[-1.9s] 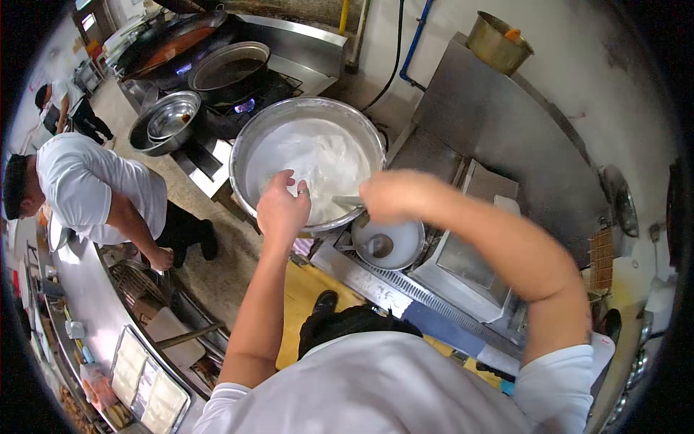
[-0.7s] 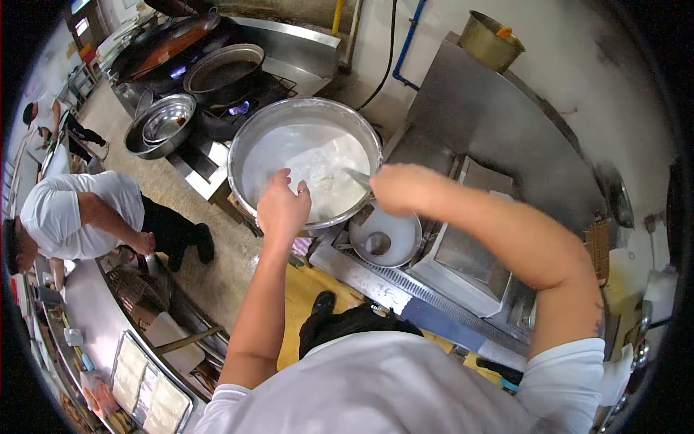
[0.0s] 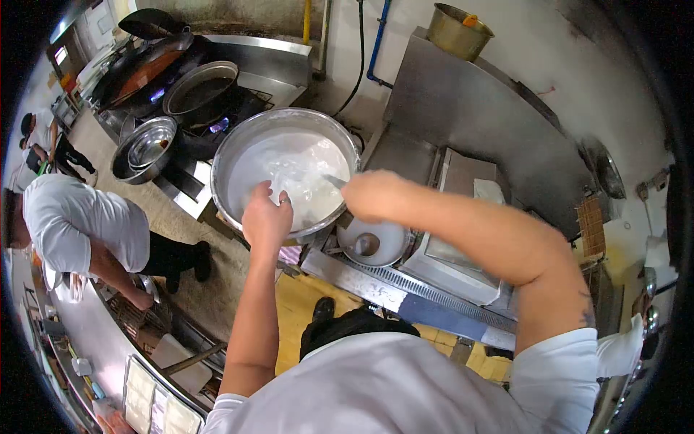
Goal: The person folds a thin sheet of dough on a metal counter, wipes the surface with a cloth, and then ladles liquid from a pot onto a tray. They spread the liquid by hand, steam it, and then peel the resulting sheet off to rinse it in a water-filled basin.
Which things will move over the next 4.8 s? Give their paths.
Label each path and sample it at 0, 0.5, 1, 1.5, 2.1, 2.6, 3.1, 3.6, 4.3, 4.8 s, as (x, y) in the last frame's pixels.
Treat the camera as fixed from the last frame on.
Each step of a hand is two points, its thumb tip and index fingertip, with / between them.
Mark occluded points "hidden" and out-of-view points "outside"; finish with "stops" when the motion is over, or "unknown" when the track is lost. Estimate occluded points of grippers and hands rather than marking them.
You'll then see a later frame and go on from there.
long-handled metal ladle: (334, 181) (309, 190) (317, 205) (336, 190) (333, 184) (317, 180) (313, 203) (314, 198) (314, 191) (323, 174)
left hand: (281, 195)/(268, 184) (281, 195)/(266, 184) (280, 194)/(265, 183) (279, 196)/(265, 185) (278, 194)/(265, 183) (280, 195)/(265, 184) (279, 195)/(265, 185) (277, 195)/(264, 185) (274, 192)/(248, 176) (276, 195)/(251, 176)
right hand: (365, 208)/(368, 208) (343, 220)/(344, 215) (360, 211)/(369, 212) (376, 194)/(387, 190) (378, 200)/(382, 199) (360, 216)/(357, 211) (346, 219)/(350, 216) (369, 205)/(379, 202) (360, 236)/(361, 241) (383, 255)/(385, 236)

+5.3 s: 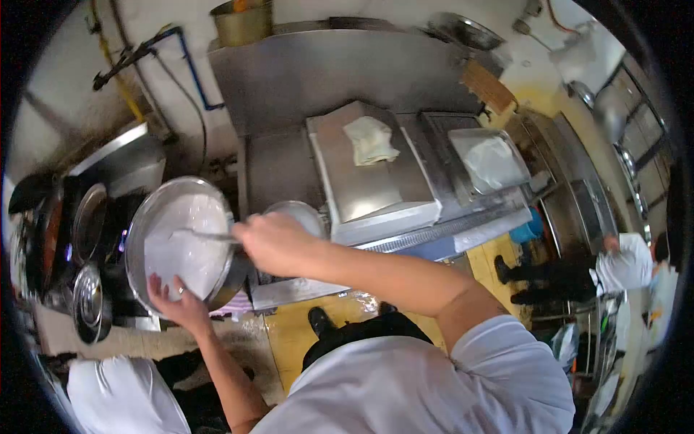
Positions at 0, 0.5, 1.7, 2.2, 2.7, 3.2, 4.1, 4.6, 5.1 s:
long-handled metal ladle: (204, 235) (281, 282) stops
thin white steaming cloth: (491, 162) (491, 162) (493, 157) (502, 148) (494, 149) (496, 151) (512, 152) stops
left hand: (173, 278)/(150, 275) (419, 270)/(418, 263) (495, 184)/(488, 183) (500, 141)/(498, 139) (497, 125)/(497, 119) (501, 133)/(501, 124) (507, 143)/(508, 135) (517, 143)/(517, 135) (518, 136)/(519, 126)
right hand: (257, 248)/(248, 238) (438, 255)/(435, 236) (526, 229)/(524, 224) (504, 158)/(500, 155) (505, 155)/(499, 151) (502, 147)/(497, 145) (505, 146)/(501, 144) (505, 146)/(501, 143) (500, 153)/(495, 152)

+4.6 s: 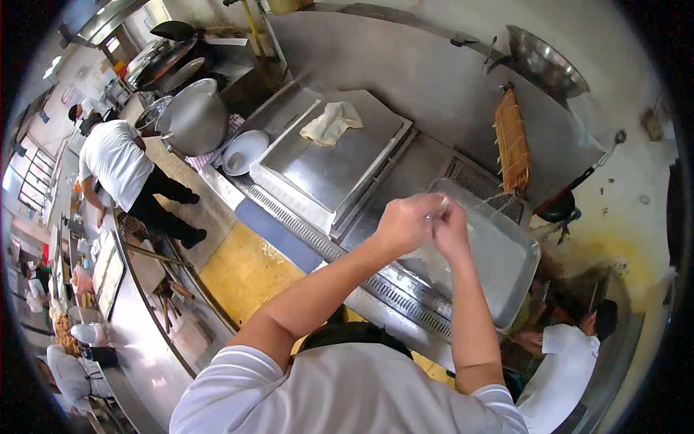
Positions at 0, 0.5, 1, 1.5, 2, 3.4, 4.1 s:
thin white steaming cloth: (432, 241) (424, 228) (400, 209) (393, 211) (400, 210) (434, 213) (407, 242)
left hand: (426, 212)/(440, 202) (411, 189)/(430, 178) (377, 160)/(388, 146) (348, 171)/(362, 155) (336, 141)/(340, 144) (431, 157)/(426, 152) (416, 266)/(414, 261)
right hand: (432, 215)/(427, 205) (425, 222)/(419, 215) (429, 229)/(424, 215) (451, 241)/(446, 235) (474, 242)/(470, 242) (477, 237)/(472, 233) (452, 259)/(451, 253)

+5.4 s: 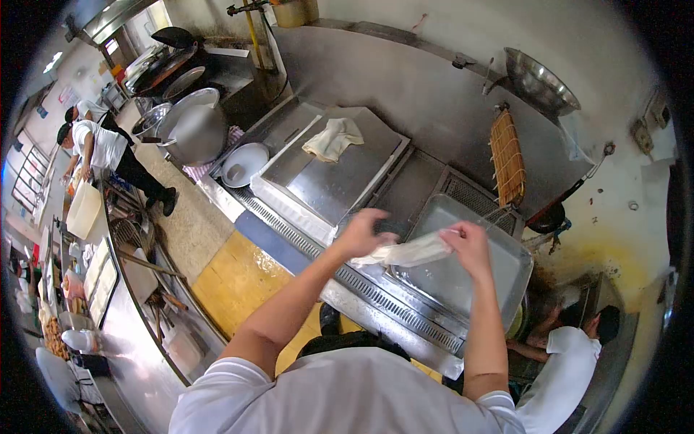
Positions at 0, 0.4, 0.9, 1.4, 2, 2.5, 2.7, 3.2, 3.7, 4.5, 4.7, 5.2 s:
thin white steaming cloth: (410, 252) (425, 223) (452, 205) (420, 254) (442, 254) (428, 246) (419, 235) (415, 240) (416, 248) (397, 242) (397, 236) (429, 253)
left hand: (390, 232)/(384, 219) (467, 177)/(462, 175) (500, 131)/(513, 122) (418, 277)/(415, 272) (464, 201)/(476, 193) (435, 200)/(454, 191) (403, 190)/(414, 180) (399, 204)/(416, 193) (413, 213)/(426, 207) (385, 199)/(395, 194) (394, 197)/(404, 193) (459, 204)/(454, 216)
right hand: (446, 235)/(446, 235) (476, 174)/(477, 158) (472, 186)/(466, 181) (443, 268)/(444, 266) (460, 231)/(455, 231) (443, 227)/(438, 221) (459, 248)/(455, 243) (447, 239)/(442, 232) (434, 228)/(427, 218) (431, 240)/(424, 231) (418, 241)/(412, 235) (455, 214)/(455, 218)

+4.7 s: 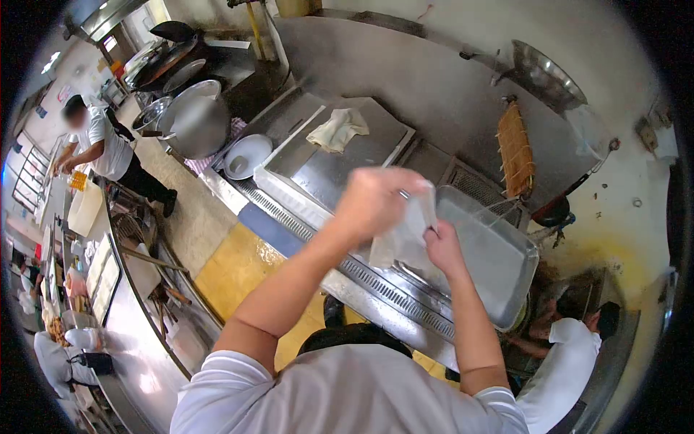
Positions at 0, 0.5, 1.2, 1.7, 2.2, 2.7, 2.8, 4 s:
thin white steaming cloth: (407, 228) (439, 246) (503, 236) (475, 251) (475, 240) (471, 241) stops
left hand: (406, 189)/(417, 184) (470, 196)/(464, 209) (436, 191)/(413, 186) (435, 185)/(428, 194) (501, 231)/(500, 231) (420, 239)/(424, 233) (417, 245)/(419, 241) (203, 316)/(201, 315)
right hand: (427, 234)/(421, 227) (465, 206)/(465, 210) (648, 235)/(646, 229) (549, 262)/(544, 266) (491, 242)/(486, 240) (479, 202)/(478, 198) (481, 205)/(480, 203) (335, 129)/(345, 129)

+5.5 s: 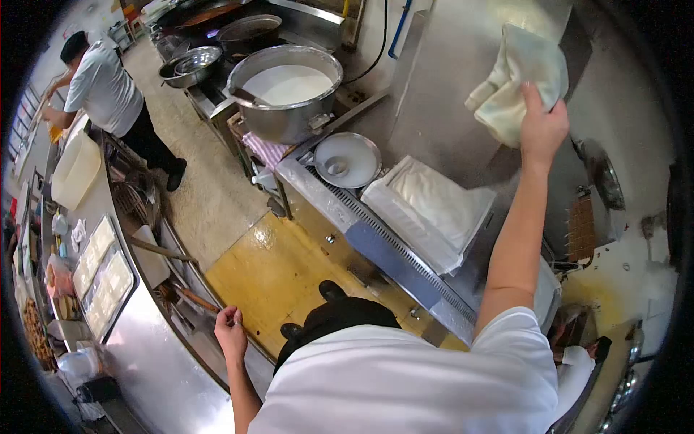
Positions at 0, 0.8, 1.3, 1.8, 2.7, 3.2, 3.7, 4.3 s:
square metal steamer lid: (483, 98) (125, 328) (155, 360) (147, 360) (149, 368) stops
crumpled off-white rag: (518, 85) (126, 335) (141, 369) (132, 366) stops
left hand: (238, 311)/(235, 309) (195, 402)/(173, 394) (204, 433)/outside (205, 432)/outside (211, 375)/(209, 369) (302, 336)/(301, 328) (424, 309)/(420, 303) (458, 296)/(454, 291)
right hand: (527, 83)/(537, 87) (128, 348)/(124, 339) (135, 371)/(131, 362) (126, 367)/(122, 359) (229, 350)/(230, 342) (332, 329)/(333, 321) (436, 309)/(435, 304) (463, 300)/(462, 296)

